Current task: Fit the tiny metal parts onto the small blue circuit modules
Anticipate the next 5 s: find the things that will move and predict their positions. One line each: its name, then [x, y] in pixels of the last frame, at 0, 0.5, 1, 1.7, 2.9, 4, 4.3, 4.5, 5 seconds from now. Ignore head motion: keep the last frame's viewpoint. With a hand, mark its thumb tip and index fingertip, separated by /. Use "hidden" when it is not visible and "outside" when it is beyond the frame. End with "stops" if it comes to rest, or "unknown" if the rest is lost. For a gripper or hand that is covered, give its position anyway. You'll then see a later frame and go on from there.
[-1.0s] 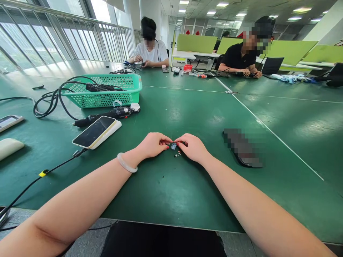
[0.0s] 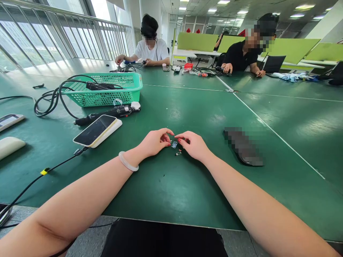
small blue circuit module: [174, 144] [175, 145] [174, 144] [175, 138] [177, 136] [177, 137] [177, 137] [173, 136] [174, 138]
tiny metal pin: hidden hidden [183, 147] [183, 147] [183, 147] [183, 147] [183, 147] [183, 147] [181, 139]
left hand: [170, 144]/[173, 137] [173, 140]/[177, 135] [175, 147]/[179, 138] [177, 144]/[179, 135] [178, 141]/[179, 133] [178, 142]/[178, 134] [178, 141]/[178, 133] [175, 138]/[176, 131] [176, 143]/[177, 135]
right hand: [179, 139]/[174, 138] [177, 137]/[175, 138] [181, 136]/[180, 137] [177, 140]/[182, 135] [179, 136]/[179, 137] [179, 137]/[180, 139] [180, 137]/[180, 139] [184, 142]/[183, 141] [183, 139]/[181, 142]

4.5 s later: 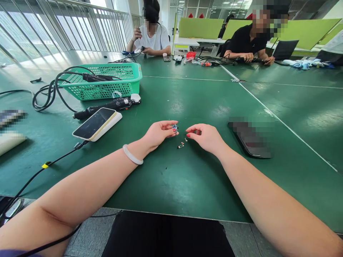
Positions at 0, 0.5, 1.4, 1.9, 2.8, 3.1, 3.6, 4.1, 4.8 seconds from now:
small blue circuit module: [175, 128] [176, 130] [177, 131] [178, 133] [175, 128] [176, 130] [178, 133] [179, 136] [174, 127]
tiny copper-colored metal part: [182, 143] [182, 143] [182, 143] [182, 143] [182, 143] [182, 142] [184, 133] [182, 136] hidden
tiny metal pin: [186, 139] [183, 131] [181, 128] [180, 132] hidden hidden hidden hidden hidden
left hand: [176, 131]/[178, 123] [178, 135]/[179, 127] [181, 135]/[176, 130] [181, 138]/[176, 132] [178, 130]/[177, 125] [177, 133]/[179, 126] [182, 137]/[178, 130] [182, 140]/[178, 134] [175, 128]/[174, 126]
right hand: [186, 134]/[186, 133] [186, 131]/[183, 134] [183, 130]/[180, 129] [181, 132]/[180, 133] [184, 142]/[183, 142] [184, 142]/[183, 145] [186, 133]/[186, 136] [185, 135]/[184, 138] [179, 144]/[180, 142]

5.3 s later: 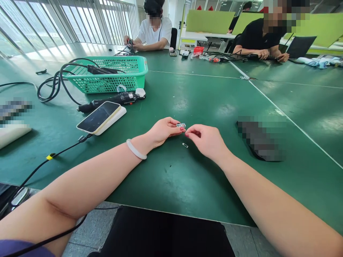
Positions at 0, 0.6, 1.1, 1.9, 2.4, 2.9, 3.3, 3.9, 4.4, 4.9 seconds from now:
small blue circuit module: [181, 125] [182, 129] [183, 128] [182, 126] [184, 131] [183, 133] [184, 132] [184, 128] [183, 127] [171, 128]
tiny silver metal clip: [185, 145] [185, 145] [185, 145] [186, 143] [192, 132] [185, 133] [184, 132] [184, 128] [183, 127] hidden
left hand: [184, 129]/[180, 125] [188, 134]/[180, 129] [188, 130]/[180, 127] [183, 131]/[178, 125] [187, 137]/[180, 129] [186, 139]/[181, 130] [187, 138]/[181, 130] [185, 135]/[185, 124] [185, 132]/[184, 125] [176, 129]/[176, 127]
right hand: [188, 134]/[185, 137] [189, 129]/[186, 131] [192, 126]/[186, 127] [190, 141]/[187, 146] [199, 130]/[195, 134] [191, 130]/[186, 135] [193, 130]/[188, 130] [190, 131]/[186, 128] [186, 130]/[185, 128] [183, 131]/[184, 126]

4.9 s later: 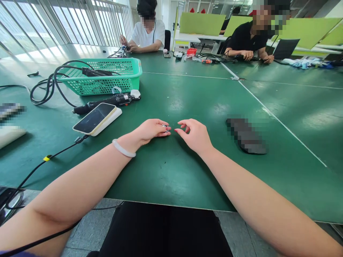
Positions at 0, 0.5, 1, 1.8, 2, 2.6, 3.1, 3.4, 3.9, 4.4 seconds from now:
small blue circuit module: [165, 127] [114, 135] [113, 134] [113, 131] [113, 131] hidden hidden hidden hidden hidden
small blue circuit module: hidden hidden hidden hidden hidden hidden [174, 121] [173, 123] [175, 123] [180, 125]
left hand: [170, 128]/[170, 126] [117, 138]/[114, 134] [115, 137]/[112, 127] [118, 133]/[118, 132] [118, 133]/[117, 135] [177, 116]/[179, 119] [173, 115]/[176, 117] [172, 116]/[177, 116] [175, 125]/[179, 119] [182, 126]/[183, 121]
right hand: [177, 129]/[177, 125] [182, 128]/[182, 123] [184, 126]/[182, 123] [184, 127]/[181, 124] [184, 128]/[181, 124] [189, 129]/[183, 125] [178, 133]/[175, 129] [181, 131]/[178, 133] [181, 125]/[182, 124] [182, 122]/[182, 121]

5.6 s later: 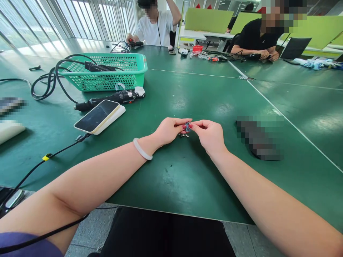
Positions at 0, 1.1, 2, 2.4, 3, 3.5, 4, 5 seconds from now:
small blue circuit module: [188, 126] [180, 121] [185, 125] [181, 119] [182, 124] [182, 126] stops
left hand: [187, 127]/[193, 120] [183, 124]/[184, 119] [191, 130]/[185, 125] [182, 120]/[180, 119] [185, 126]/[181, 123] [187, 128]/[181, 125] [188, 129]/[182, 125] [188, 130]/[184, 127]
right hand: [189, 124]/[189, 125] [187, 135]/[186, 136] [190, 122]/[187, 128] [187, 131]/[186, 130] [192, 124]/[188, 125] [191, 126]/[184, 129] [191, 127]/[185, 128] [191, 127]/[188, 130]

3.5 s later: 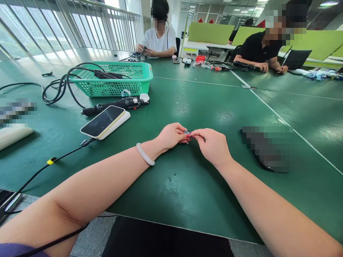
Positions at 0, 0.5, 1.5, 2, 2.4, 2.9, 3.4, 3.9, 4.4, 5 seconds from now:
left hand: [192, 136]/[186, 132] [193, 137]/[187, 132] [194, 138]/[189, 135] [193, 140]/[189, 135] [194, 139]/[189, 135] [193, 138]/[188, 134] [186, 127]/[184, 127] [186, 129]/[189, 125] [194, 134]/[192, 134] [197, 134]/[193, 135]
right hand: [197, 134]/[189, 136] [196, 135]/[190, 135] [197, 135]/[194, 138] [195, 139]/[194, 141] [195, 137]/[194, 140] [195, 135]/[194, 137] [189, 143]/[188, 143] [192, 136]/[189, 138] [197, 132]/[193, 134] [198, 133]/[193, 136]

